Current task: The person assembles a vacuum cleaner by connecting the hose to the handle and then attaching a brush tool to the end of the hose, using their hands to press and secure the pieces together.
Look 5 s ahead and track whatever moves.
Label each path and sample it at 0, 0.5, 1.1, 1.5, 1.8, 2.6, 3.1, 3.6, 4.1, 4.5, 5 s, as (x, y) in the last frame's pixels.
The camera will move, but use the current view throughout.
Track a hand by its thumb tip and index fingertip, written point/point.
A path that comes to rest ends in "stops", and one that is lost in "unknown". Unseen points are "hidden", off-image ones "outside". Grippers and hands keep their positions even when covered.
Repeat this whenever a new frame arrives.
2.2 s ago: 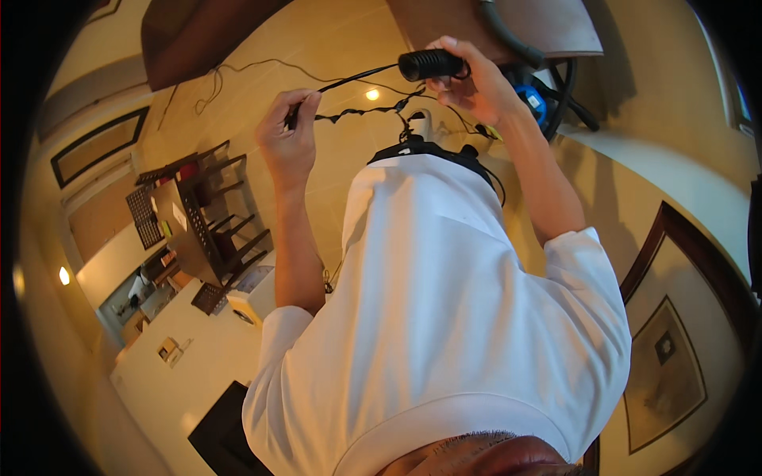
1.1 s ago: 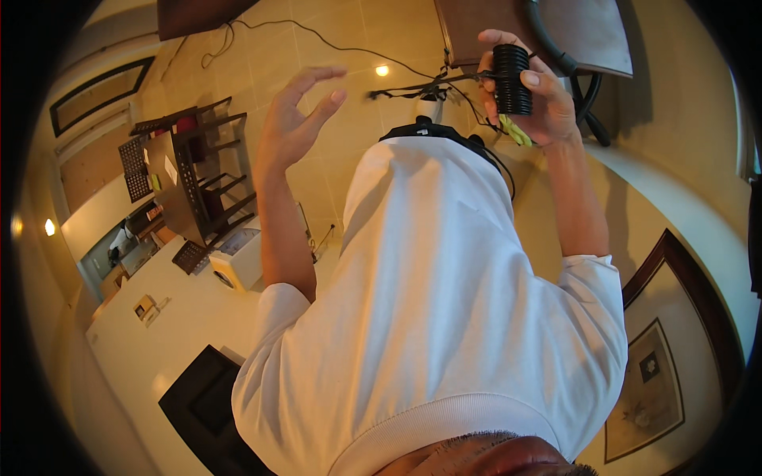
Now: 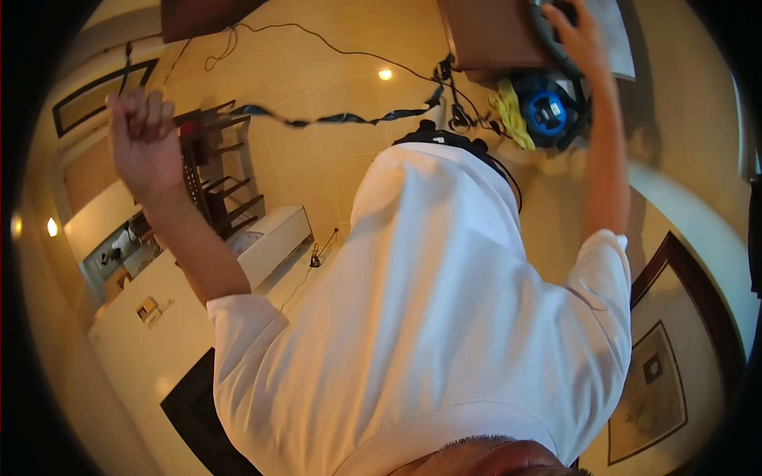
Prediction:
short black ribbed hose piece: (562, 14) (517, 18) (471, 26) stops
long tangled black tape strip: (339, 118) (255, 82) (282, 77) (270, 86) (266, 94) (391, 68) (389, 57) (361, 54) (364, 29) (410, 40) (436, 75)
left hand: (105, 104)/(119, 118) (40, 222)/(57, 236) (59, 209)/(71, 207) (75, 207)/(87, 204) (107, 228)/(116, 223) (372, 61)/(385, 53) (382, 39)/(385, 43) (347, 30)/(347, 36) (244, 48)/(243, 54) (249, 57)/(246, 58) (248, 60)/(250, 58)
right hand: (559, 15)/(564, 5) (409, 12)/outside (453, 58)/(453, 47) (440, 47)/(440, 43) (401, 39)/(404, 39) (387, 41)/(397, 39) (395, 53)/(406, 48) (361, 42)/(370, 37) (563, 35)/(568, 49) (615, 93)/(616, 105) (652, 170)/(651, 184)

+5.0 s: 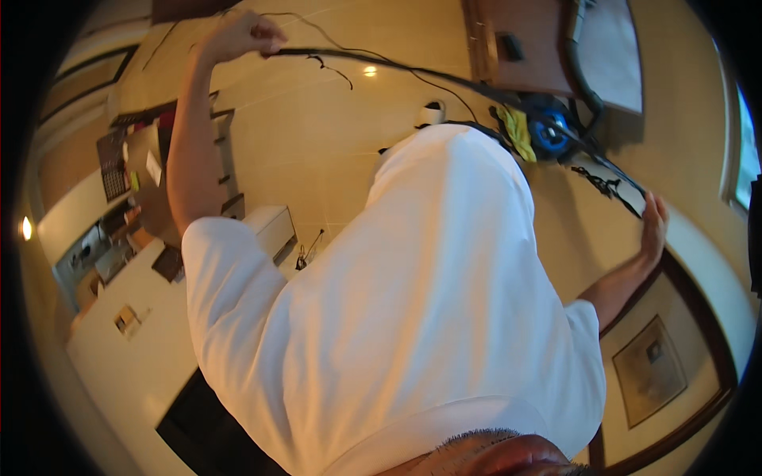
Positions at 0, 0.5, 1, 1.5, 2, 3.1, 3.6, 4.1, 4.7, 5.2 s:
long tangled black tape strip: (494, 95) (472, 119) (482, 122) (555, 164) (570, 158) (528, 142) (596, 168) (564, 153) (577, 146) (551, 137)
short black tape scrap: hidden hidden hidden hidden (408, 54) (280, 98) (378, 97) stops
long black ribbed vacuum hose: (588, 133) (588, 133) (588, 133) (588, 133) (588, 133) (588, 133) (588, 133) (588, 133) (579, 127) (573, 136)
left hand: (278, 44)/(279, 42) (305, 55)/(307, 43) (358, 47)/(355, 37) (425, 58)/(426, 53) (444, 117)/(453, 118) (210, 111)/(200, 112) (501, 119)/(524, 96) (545, 139)/(543, 131) (565, 99)/(550, 108) (574, 63)/(573, 76)
right hand: (650, 189)/(648, 200) (625, 239)/(618, 248) (593, 185)/(599, 180) (436, 62)/(434, 58) (466, 156)/(464, 146) (582, 152)/(585, 138) (514, 126)/(515, 111) (582, 152)/(581, 149) (563, 147)/(563, 142) (580, 148)/(585, 135)

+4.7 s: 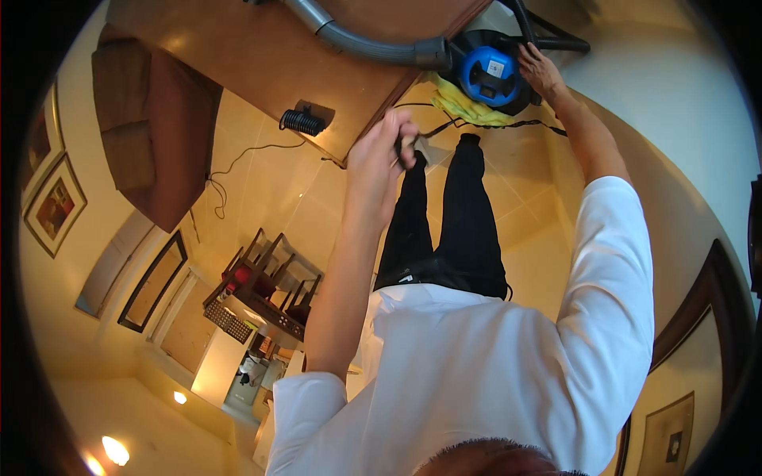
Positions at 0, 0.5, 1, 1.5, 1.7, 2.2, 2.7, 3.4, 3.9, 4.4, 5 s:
long tangled black tape strip: (482, 125) (431, 163) (277, 310) (253, 350) (268, 368) (296, 352) (289, 364) (286, 397) (286, 371) (282, 379) (438, 156)
curved vacuum handle with brush nozzle: (348, 42) (315, 52) (139, 189) (121, 263) (126, 276) (134, 328) (133, 381) (91, 397) (74, 369) hidden hidden
long black ribbed vacuum hose: (524, 26) (473, 113) (283, 151) (210, 229) (219, 215) (241, 283) (191, 337) (244, 386) (322, 362) (338, 313) (396, 363)
left hand: (390, 110)/(410, 114) (353, 48)/(376, 59) (147, 187)/(168, 163) (123, 275)/(132, 237) (129, 286)/(136, 252) (129, 349)/(123, 316) (125, 418)/(109, 378) (123, 433)/(101, 399) (124, 413)/(94, 363) (164, 324)/(131, 284) (359, 119)/(330, 114)
right hand: (527, 70)/(525, 62) (489, 124)/(484, 95) (289, 199)/(264, 133) (211, 279)/(172, 244) (199, 286)/(205, 214) (190, 340)/(229, 300) (188, 405)/(165, 366) (155, 459)/(157, 392) (175, 414)/(165, 333) (93, 387)/(99, 308) (144, 395)/(216, 341)

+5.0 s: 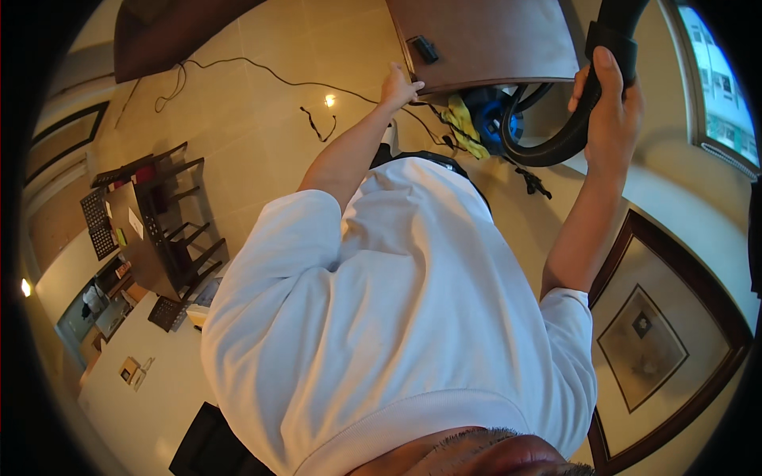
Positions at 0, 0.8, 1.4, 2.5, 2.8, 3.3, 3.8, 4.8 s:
long tangled black tape strip: (467, 134) (516, 157) stops
curved vacuum handle with brush nozzle: (620, 14) outside (281, 41) outside outside outside outside (322, 25)
long black ribbed vacuum hose: (571, 133) (448, 114) (466, 128) (481, 85) (490, 93) (520, 79) (564, 78) (512, 58)
left hand: (420, 83)/(400, 65) (462, 61)/(476, 7) (391, 65)/(418, 43) (431, 49)/(479, 30) (425, 68)/(519, 59) (445, 57)/(472, 26) (523, 20)/(591, 39) (449, 53)/(471, 22)
right hand: (598, 42)/(588, 65) (420, 57)/(459, 34) (385, 86)/(398, 27) (468, 91)/(446, 79) (473, 98)/(468, 74) (508, 85)/(497, 78) (527, 76)/(536, 29) (482, 66)/(498, 19)

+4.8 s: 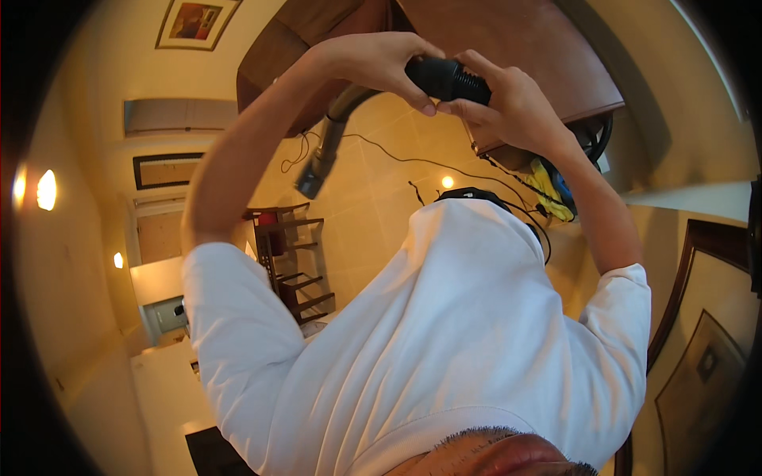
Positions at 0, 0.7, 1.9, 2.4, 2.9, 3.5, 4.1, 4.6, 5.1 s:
curved vacuum handle with brush nozzle: (346, 102) (380, 40) (345, 32) (349, 130) (395, 42) (346, 5) (357, 108) (350, 71) (394, 49)
long black ribbed vacuum hose: (479, 90) (499, 108) (501, 103) (496, 112) (505, 112) (509, 96) (486, 108) (527, 125) (510, 105)
left hand: (431, 103)/(446, 75) (451, 122)/(452, 91) (459, 62)/(472, 62) (447, 131)/(444, 106) (469, 131)/(466, 91) (466, 83)/(483, 63) (438, 120)/(448, 100) (457, 98)/(485, 68) (460, 117)/(481, 80)
right hand: (450, 104)/(461, 65) (467, 121)/(475, 106) (477, 99)/(473, 92) (471, 125)/(474, 91) (477, 121)/(475, 98) (475, 97)/(476, 89) (461, 114)/(475, 90) (495, 97)/(497, 119) (482, 111)/(491, 101)

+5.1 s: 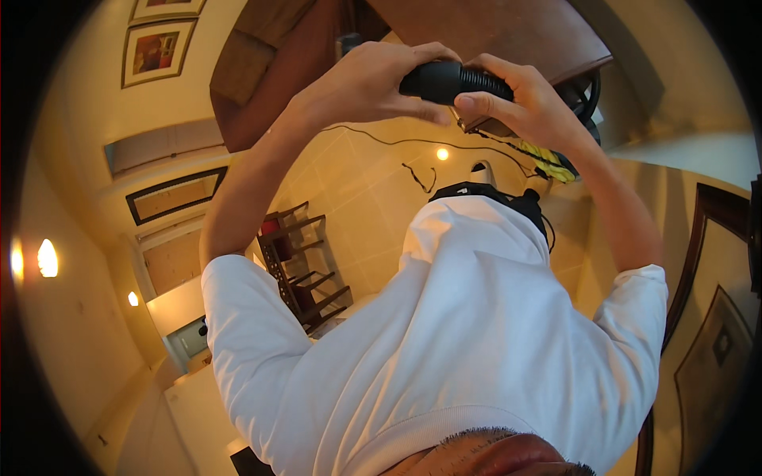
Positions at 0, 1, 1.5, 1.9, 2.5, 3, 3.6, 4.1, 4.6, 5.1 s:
curved vacuum handle with brush nozzle: (350, 48) (343, 110) (371, 115) (410, 109) (408, 110) (406, 129) (383, 130) (393, 130) (350, 65) (317, 63)
long black ribbed vacuum hose: (492, 87) (526, 88) (535, 80) (519, 76) (505, 78) (499, 120) (483, 130) (473, 138) (498, 133) (479, 133)
left hand: (438, 108)/(455, 63) (272, 176)/(335, 115) (323, 166)/(374, 103) (392, 148)/(428, 99) (424, 128)/(429, 109) (377, 159)/(409, 121) (406, 170)/(420, 120) (431, 170)/(432, 128) (435, 124)/(453, 89) (431, 151)/(435, 105)
right hand: (461, 101)/(470, 84) (521, 102)/(518, 60) (523, 100)/(528, 55) (476, 94)/(487, 54) (484, 91)/(485, 75) (494, 139)/(500, 96) (483, 159)/(478, 106) (471, 156)/(471, 123) (470, 114)/(468, 130) (453, 146)/(460, 112)

